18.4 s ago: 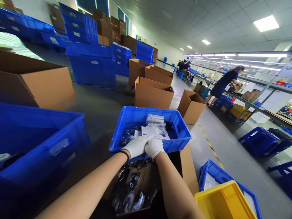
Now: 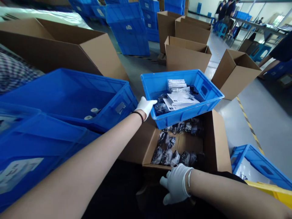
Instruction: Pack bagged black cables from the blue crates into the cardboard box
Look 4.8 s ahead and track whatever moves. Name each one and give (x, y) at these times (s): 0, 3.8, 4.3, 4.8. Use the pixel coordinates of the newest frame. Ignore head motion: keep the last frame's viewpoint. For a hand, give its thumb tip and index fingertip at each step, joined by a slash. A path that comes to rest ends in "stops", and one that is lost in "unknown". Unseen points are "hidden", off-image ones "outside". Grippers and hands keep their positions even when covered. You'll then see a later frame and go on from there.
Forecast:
small blue crate of cables and leaflets: (180, 97) (186, 98) stops
bagged black cable: hidden (166, 174) (159, 174) (158, 177)
right hand: (162, 208)/(162, 182) (152, 200)/(156, 167) (162, 188)/(153, 172) (166, 183)/(155, 165)

